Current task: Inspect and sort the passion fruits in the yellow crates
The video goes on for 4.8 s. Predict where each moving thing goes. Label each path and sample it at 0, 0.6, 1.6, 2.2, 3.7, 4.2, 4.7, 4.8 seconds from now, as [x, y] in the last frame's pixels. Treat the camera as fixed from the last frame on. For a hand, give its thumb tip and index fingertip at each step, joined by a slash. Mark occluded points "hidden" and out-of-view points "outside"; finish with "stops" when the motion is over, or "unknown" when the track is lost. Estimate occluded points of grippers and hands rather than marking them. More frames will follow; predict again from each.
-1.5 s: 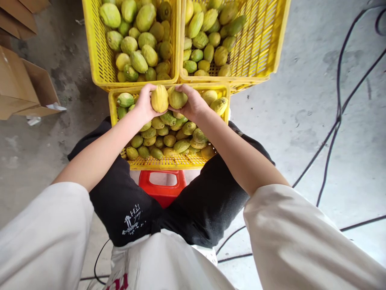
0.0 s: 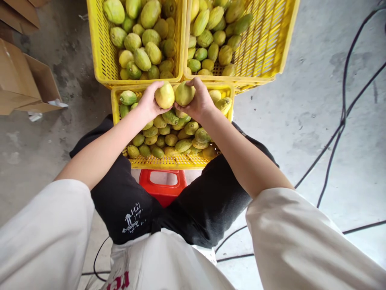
olive-green oval fruit: [185, 94] [189, 93] [200, 100] [199, 99] [190, 95] [195, 95] [195, 95] [192, 95]
left hand: [165, 76]/[165, 83] [156, 77]/[164, 75] [170, 82]/[165, 85] [166, 80]/[170, 81] [169, 73]/[169, 79] [165, 70]/[161, 80] [166, 73]/[164, 80] [161, 71]/[164, 79]
right hand: [183, 79]/[185, 82] [190, 74]/[192, 83] [194, 86]/[201, 89] [200, 87]/[203, 89] [181, 76]/[190, 81] [192, 69]/[195, 84] [193, 73]/[194, 84] [191, 75]/[192, 85]

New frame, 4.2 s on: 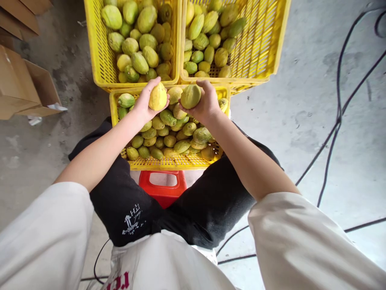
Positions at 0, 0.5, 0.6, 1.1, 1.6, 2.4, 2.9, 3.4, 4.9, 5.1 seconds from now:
smooth yellow fruit: [157, 97] [159, 97] [160, 94] [161, 96] [163, 93] [158, 103] [157, 103] [165, 63] stops
olive-green oval fruit: [191, 97] [190, 97] [188, 97] [189, 97] [186, 96] [197, 78] [216, 41] stops
left hand: [161, 73]/[158, 83] [162, 76]/[161, 83] [158, 74]/[160, 81] [169, 76]/[163, 79] [154, 76]/[164, 83] [165, 89]/[158, 91] [161, 78]/[156, 92] [133, 57]/[137, 48] [115, 88]/[121, 90] [117, 90]/[123, 91]
right hand: [188, 71]/[191, 86] [189, 76]/[190, 86] [187, 78]/[189, 86] [183, 82]/[191, 85] [182, 85]/[187, 87] [193, 67]/[193, 81] [184, 94]/[187, 93] [181, 91]/[186, 91] [195, 90]/[191, 90] [193, 91]/[191, 90]

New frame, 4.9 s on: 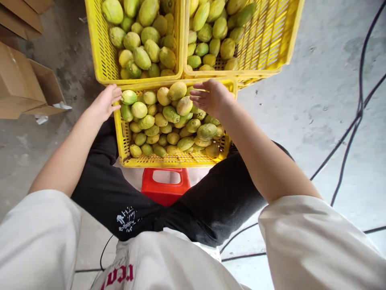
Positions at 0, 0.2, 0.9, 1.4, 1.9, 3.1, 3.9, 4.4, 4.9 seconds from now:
elongated golden-yellow fruit: hidden hidden hidden hidden hidden [220, 106] [220, 100] [215, 100] [212, 97]
left hand: [116, 85]/[123, 87] [119, 87]/[125, 88] [131, 94]/[127, 94] [135, 93]/[130, 94] [136, 95]/[131, 96] unknown
right hand: [199, 85]/[195, 84] [197, 86]/[195, 85] [195, 86]/[195, 84] [193, 88]/[195, 87] [190, 87]/[193, 86] [221, 97]/[216, 97] [206, 106]/[217, 91] [201, 103]/[210, 94] [198, 104]/[209, 94]

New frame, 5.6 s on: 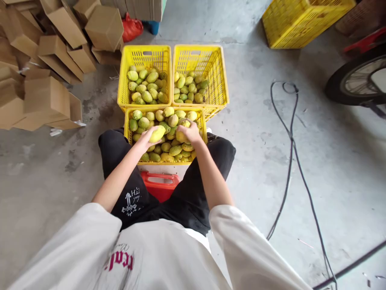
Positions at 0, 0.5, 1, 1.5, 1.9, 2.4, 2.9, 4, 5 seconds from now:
bumpy yellow-green fruit: [157, 134] [146, 165] [149, 159] [154, 159] stops
elongated golden-yellow fruit: [183, 133] [179, 166] [179, 164] [177, 159] [179, 159] [178, 160] [173, 160] stops
left hand: [160, 125]/[157, 128] [142, 154]/[150, 153] [146, 150]/[152, 151] [148, 154]/[153, 149] [143, 153]/[153, 150] [147, 150]/[154, 154] [147, 151]/[156, 152] [147, 151]/[155, 148] [148, 150]/[157, 147]
right hand: [175, 126]/[179, 123] [181, 153]/[179, 156] [178, 154]/[176, 155] [184, 153]/[178, 153] [186, 153]/[178, 153] [180, 154]/[178, 154] [179, 153]/[172, 153] [176, 152]/[174, 153] [174, 151]/[170, 155]

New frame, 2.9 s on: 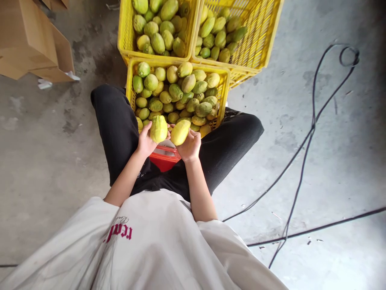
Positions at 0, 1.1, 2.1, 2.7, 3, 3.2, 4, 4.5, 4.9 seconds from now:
left hand: [151, 118]/[162, 120] [153, 118]/[162, 115] [154, 117]/[164, 115] [155, 122]/[163, 120] [153, 122]/[166, 115] [151, 122]/[163, 113] stops

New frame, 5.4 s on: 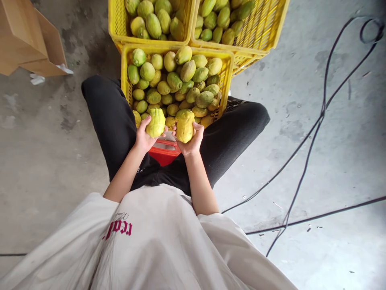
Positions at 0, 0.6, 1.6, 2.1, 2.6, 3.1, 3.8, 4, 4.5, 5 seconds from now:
left hand: [149, 111]/[160, 108] [149, 115]/[155, 107] [145, 115]/[153, 102] [146, 115]/[155, 104] [148, 115]/[156, 108] [146, 112]/[157, 108] [145, 110]/[155, 111] [144, 111]/[157, 113] [148, 112]/[157, 105] [144, 113]/[157, 106]
right hand: [192, 117]/[183, 118] [193, 118]/[183, 117] [188, 117]/[183, 116] [184, 114]/[179, 118] [190, 116]/[183, 116] stops

